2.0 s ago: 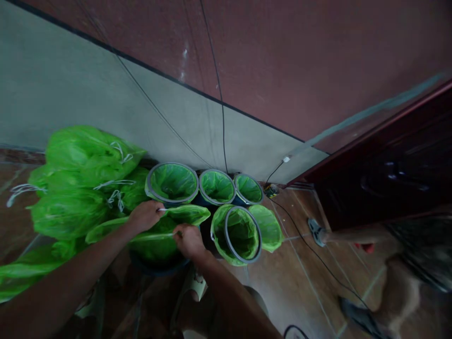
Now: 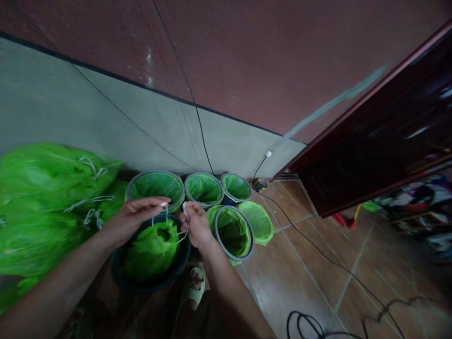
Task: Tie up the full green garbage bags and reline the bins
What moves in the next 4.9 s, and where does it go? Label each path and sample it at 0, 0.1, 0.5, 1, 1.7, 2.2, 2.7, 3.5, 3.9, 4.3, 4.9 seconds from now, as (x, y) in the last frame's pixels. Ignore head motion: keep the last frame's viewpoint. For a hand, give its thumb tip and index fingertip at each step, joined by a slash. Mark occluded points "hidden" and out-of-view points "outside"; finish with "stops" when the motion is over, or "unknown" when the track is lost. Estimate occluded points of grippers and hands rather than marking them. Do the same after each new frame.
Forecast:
full green drawstring garbage bag: (150, 252) (150, 254) (159, 256) (157, 262) (150, 259) (151, 260) (154, 258) (149, 255) (151, 258) (150, 256) (154, 258)
left hand: (164, 207)/(166, 206) (169, 210)/(171, 208) (171, 221)/(171, 228) (181, 243)/(180, 250) (166, 230)/(166, 232) (165, 230)/(169, 232) unknown
right hand: (180, 203)/(183, 207) (150, 223)/(157, 224) (180, 200)/(180, 207) (184, 196)/(182, 195) (168, 239)/(167, 246) (161, 234)/(163, 235) (173, 223)/(168, 226) (162, 221)/(170, 229) (170, 215)/(166, 220) (164, 235)/(165, 237) (166, 226)/(164, 231)

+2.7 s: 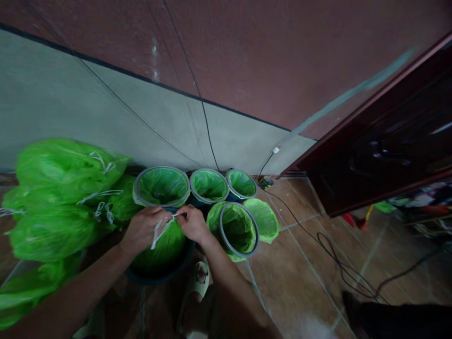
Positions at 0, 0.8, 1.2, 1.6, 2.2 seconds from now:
right hand: (178, 218)/(173, 220) (167, 215)/(175, 224) (175, 210)/(171, 214) (169, 229)/(170, 231) (172, 220)/(170, 225)

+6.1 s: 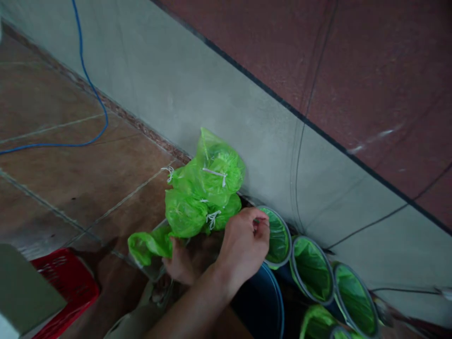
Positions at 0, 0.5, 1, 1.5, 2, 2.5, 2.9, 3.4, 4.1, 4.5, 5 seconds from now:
empty green garbage bag: hidden (167, 271) outside outside outside outside outside outside outside outside outside
left hand: (266, 222)/(273, 223) (274, 245)/(267, 233) (302, 298)/(294, 289) (303, 292)/(292, 282) (328, 313)/(316, 299) (318, 280)/(306, 272) (326, 325)/(319, 319) (294, 278)/(290, 262) (290, 275)/(289, 257) (283, 266)/(284, 248) (294, 285)/(295, 268)

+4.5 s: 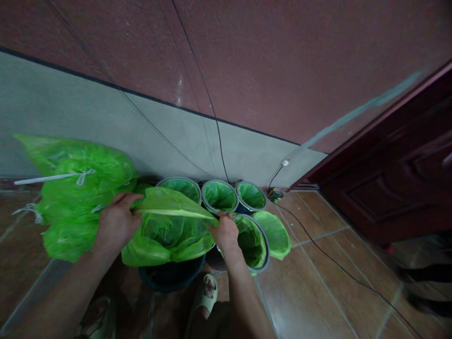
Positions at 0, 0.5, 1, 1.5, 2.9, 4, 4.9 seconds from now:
empty green garbage bag: (169, 228) (170, 228) (182, 234) (174, 226) (179, 233) (179, 214) (176, 213)
left hand: (138, 211)/(143, 199) (154, 217)/(160, 206) (160, 216)/(166, 213) (151, 212)/(159, 213) (149, 219)/(160, 208) (161, 218)/(167, 209) (140, 206)/(147, 194)
right hand: (213, 227)/(215, 216) (198, 213)/(192, 213) (223, 212)/(215, 208) (193, 225)/(190, 214) (205, 211)/(195, 210) (182, 218)/(180, 212) (213, 214)/(213, 202)

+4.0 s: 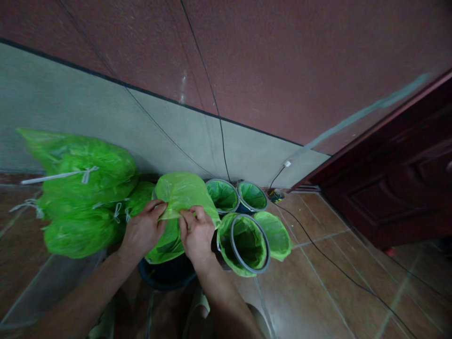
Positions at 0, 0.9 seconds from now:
left hand: (162, 215)/(168, 207) (142, 203)/(148, 192)
right hand: (183, 216)/(181, 211) (215, 213)/(215, 201)

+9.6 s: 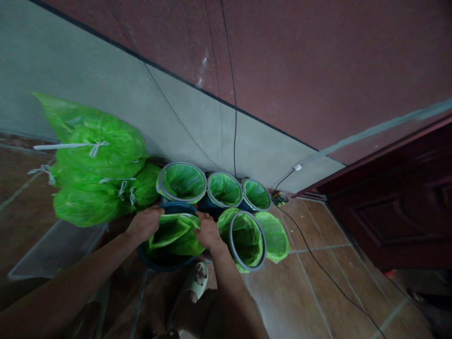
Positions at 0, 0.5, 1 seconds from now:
left hand: (154, 220)/(161, 223) (160, 213)/(163, 218) (160, 204)/(159, 193)
right hand: (194, 232)/(194, 216) (193, 239)/(191, 233) (177, 249)/(178, 252)

